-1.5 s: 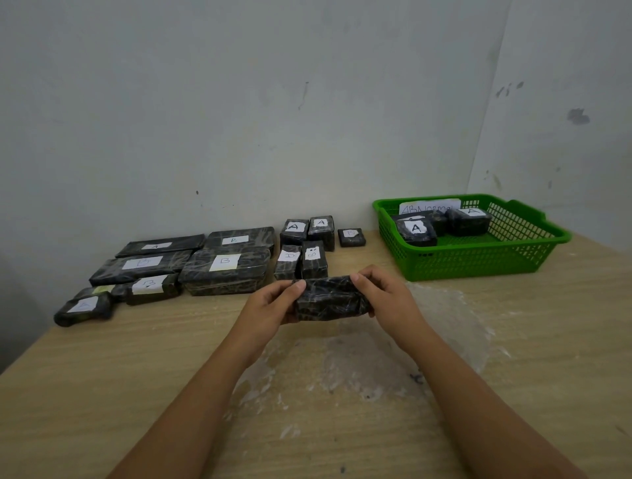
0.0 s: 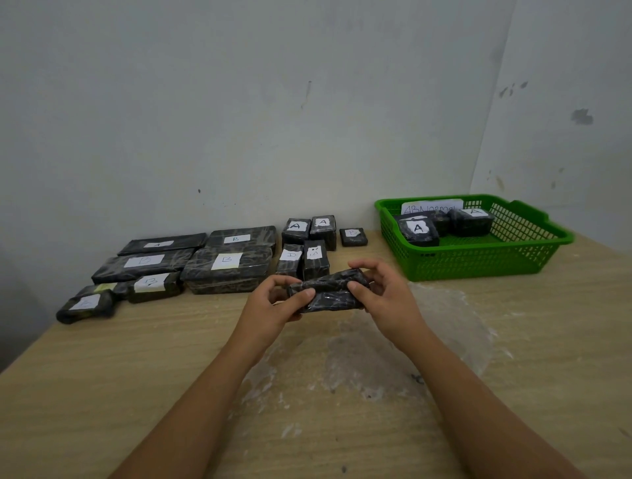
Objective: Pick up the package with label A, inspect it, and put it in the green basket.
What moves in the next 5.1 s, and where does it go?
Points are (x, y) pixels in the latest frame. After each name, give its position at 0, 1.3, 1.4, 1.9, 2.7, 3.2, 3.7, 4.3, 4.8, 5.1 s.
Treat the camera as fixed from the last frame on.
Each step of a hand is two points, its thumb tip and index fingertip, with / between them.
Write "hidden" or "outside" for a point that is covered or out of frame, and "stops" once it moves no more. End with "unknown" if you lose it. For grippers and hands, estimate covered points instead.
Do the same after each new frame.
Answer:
left hand: (311, 289)/(301, 285) (318, 295)/(305, 291) (319, 297)/(304, 290) (305, 287)/(293, 280) (315, 293)/(306, 290) (314, 294)/(305, 293) (306, 288)/(298, 290) (305, 290)/(297, 285) (319, 289)/(311, 284) (318, 285)/(314, 287)
right hand: (349, 284)/(348, 267) (336, 299)/(351, 273) (336, 297)/(351, 272) (345, 280)/(344, 266) (343, 287)/(349, 271) (329, 297)/(345, 273) (328, 297)/(337, 269) (333, 287)/(341, 287) (322, 295)/(338, 289) (327, 288)/(338, 291)

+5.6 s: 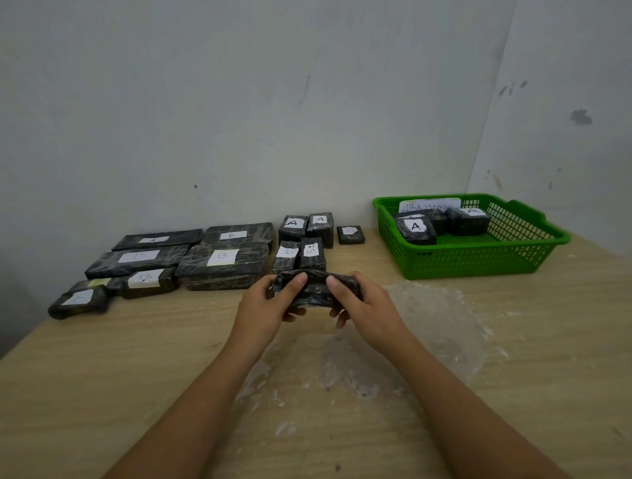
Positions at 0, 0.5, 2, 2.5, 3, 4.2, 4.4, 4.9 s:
black wrapped package labeled A: (316, 289) (320, 290) (313, 304) (316, 288) (314, 298) (311, 289) (305, 298) (315, 312)
left hand: (304, 275)/(299, 281) (301, 287)/(301, 288) (312, 284)/(314, 289) (310, 278)/(321, 271) (315, 279)/(321, 262) (301, 269)/(308, 261) (291, 264)/(307, 276) (307, 280)/(311, 267)
right hand: (327, 280)/(331, 290) (332, 281)/(333, 288) (313, 308)/(315, 279) (325, 276)/(319, 269) (324, 275)/(308, 282) (315, 292)/(314, 289) (312, 314)/(306, 293) (322, 282)/(325, 273)

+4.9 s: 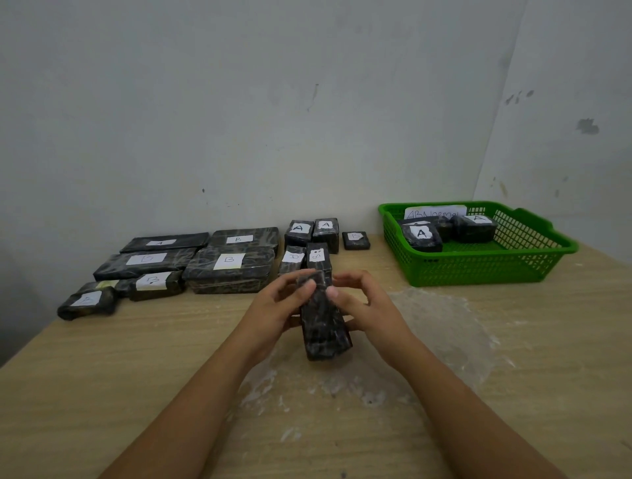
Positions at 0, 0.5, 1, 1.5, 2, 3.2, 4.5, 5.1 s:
black wrapped package labeled A: (322, 318) (321, 302) (321, 301) (323, 302) (317, 302) (348, 306) (358, 349) (352, 302)
left hand: (314, 285)/(318, 272) (316, 272)/(326, 280) (319, 288)/(329, 297) (322, 296)/(328, 298) (314, 289)/(322, 295) (329, 318)/(325, 295) (335, 307)/(336, 302) (324, 286)/(324, 277)
right hand: (329, 288)/(332, 278) (325, 299)/(328, 273) (326, 292)/(323, 285) (337, 287)/(332, 299) (329, 293)/(331, 299) (365, 269)/(376, 286) (339, 317)/(345, 309) (366, 299)/(370, 291)

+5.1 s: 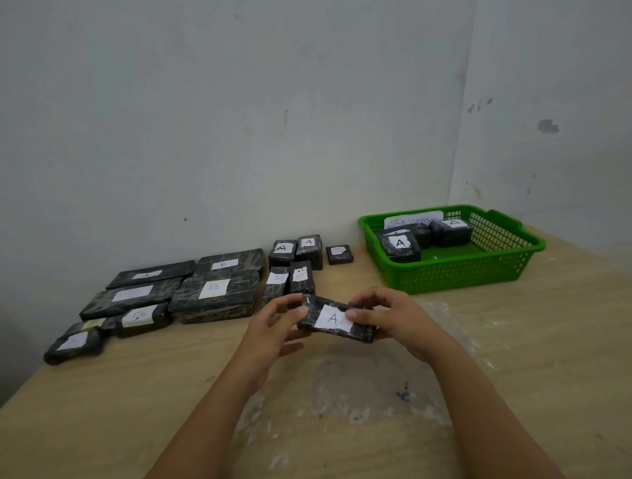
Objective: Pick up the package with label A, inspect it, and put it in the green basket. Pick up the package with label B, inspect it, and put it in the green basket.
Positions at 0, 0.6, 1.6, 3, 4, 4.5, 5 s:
black wrapped package labeled A: (336, 319) (389, 266) (438, 245) stops
black wrapped package labeled B: (302, 279) (302, 279) (302, 279) (304, 283) (338, 299) (333, 310) (334, 322)
left hand: (306, 307)/(305, 297) (359, 262)/(356, 256) (382, 257)/(375, 241) (302, 290)/(297, 282) (324, 322)/(322, 286) (320, 319)/(312, 300) (322, 319)/(315, 305)
right hand: (346, 316)/(350, 307) (416, 266)/(414, 254) (452, 239)/(457, 234) (338, 329)/(339, 322) (365, 286)/(369, 284) (345, 308)/(351, 294) (337, 326)/(348, 305)

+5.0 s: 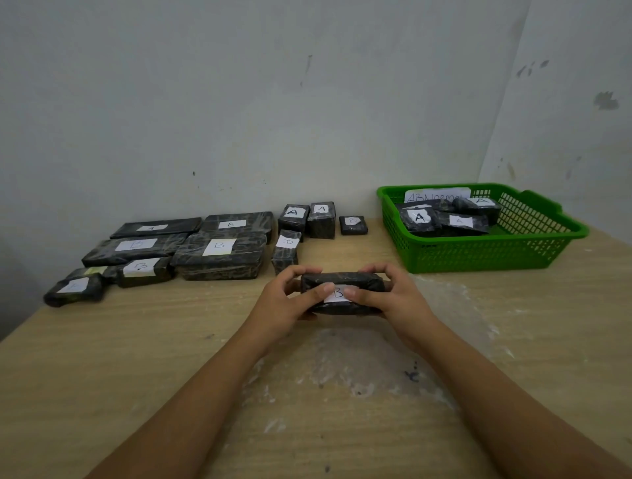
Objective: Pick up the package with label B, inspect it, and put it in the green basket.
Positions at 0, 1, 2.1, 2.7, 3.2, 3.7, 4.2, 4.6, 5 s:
right hand: (346, 296)/(359, 276) (355, 274)/(358, 272) (347, 289)/(356, 276) (357, 283)/(357, 270) (351, 281)/(358, 268) (351, 286)/(359, 275) (349, 292)/(355, 279) (345, 287)/(355, 278) (344, 287)/(354, 279)

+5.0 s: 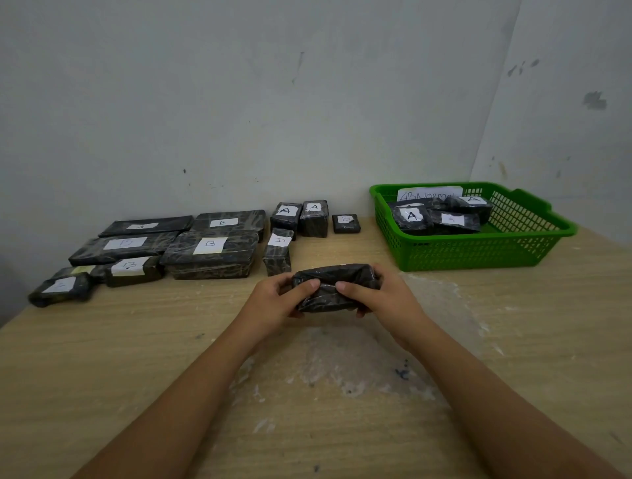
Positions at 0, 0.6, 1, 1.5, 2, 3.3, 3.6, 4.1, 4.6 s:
left hand: (316, 282)/(315, 282) (314, 280)/(311, 282) (318, 283)/(316, 285) (312, 289)/(311, 284) (310, 279)/(311, 280) (319, 285)/(307, 277) (314, 278)/(307, 266) (315, 282)/(312, 272) (307, 271)/(311, 273)
right hand: (336, 285)/(346, 277) (343, 279)/(341, 276) (348, 280)/(344, 276) (334, 290)/(341, 280) (342, 281)/(354, 259) (337, 278)/(348, 270) (340, 279)/(347, 272) (344, 271)/(350, 276) (341, 273)/(348, 274)

